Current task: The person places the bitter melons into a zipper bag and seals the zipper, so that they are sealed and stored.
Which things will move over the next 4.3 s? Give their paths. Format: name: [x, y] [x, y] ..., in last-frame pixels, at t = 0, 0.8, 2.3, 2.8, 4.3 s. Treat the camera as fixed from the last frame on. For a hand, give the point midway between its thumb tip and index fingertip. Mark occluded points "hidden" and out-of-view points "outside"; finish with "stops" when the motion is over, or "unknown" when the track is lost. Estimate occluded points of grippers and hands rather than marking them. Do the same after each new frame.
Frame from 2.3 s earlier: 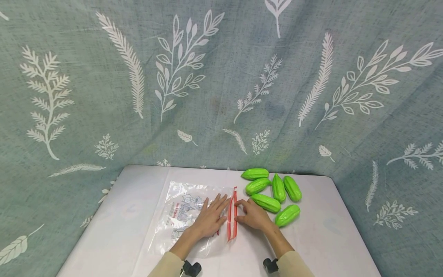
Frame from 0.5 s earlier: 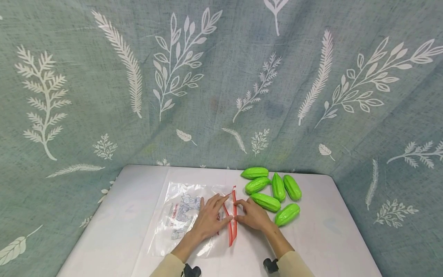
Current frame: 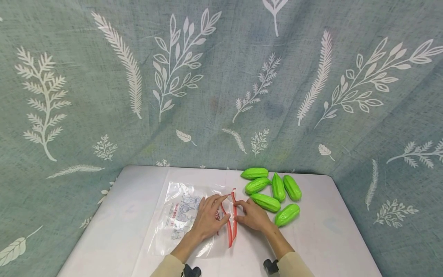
right hand: [226, 210] [226, 209] [226, 208] [226, 208] [256, 194]

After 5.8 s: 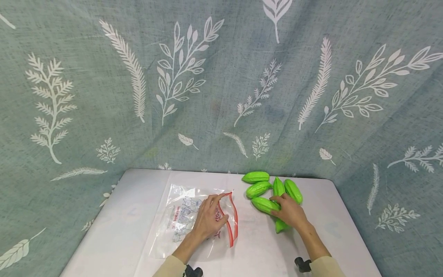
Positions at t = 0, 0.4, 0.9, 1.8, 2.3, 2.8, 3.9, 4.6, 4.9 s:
green bitter melon: [267, 206] [266, 206] [265, 206] [260, 204] [252, 206] [248, 208] [239, 212] [233, 215] [231, 216]
right hand: [262, 205] [262, 205] [260, 205] [256, 202] [249, 204] [244, 206] [236, 210] [230, 212] [227, 213]

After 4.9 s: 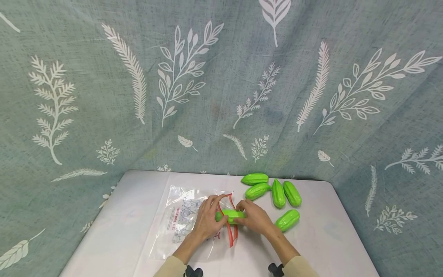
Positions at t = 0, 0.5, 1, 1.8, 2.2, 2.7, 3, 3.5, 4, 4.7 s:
right hand: [226, 215] [224, 216] [225, 217] [224, 215] [224, 215] [236, 207] [247, 203] [266, 197] [280, 192] [286, 195]

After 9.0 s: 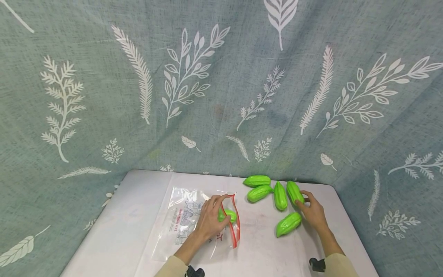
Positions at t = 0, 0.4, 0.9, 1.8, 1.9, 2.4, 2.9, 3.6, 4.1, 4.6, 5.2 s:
green bitter melon: [295, 194] [296, 192] [293, 190] [288, 189] [288, 189] [287, 189] [284, 189] [280, 188] [276, 190] [272, 192] [268, 196]
right hand: [290, 195] [290, 193] [287, 190] [284, 191] [284, 190] [283, 191] [280, 190] [276, 190] [273, 191] [269, 192] [265, 195]

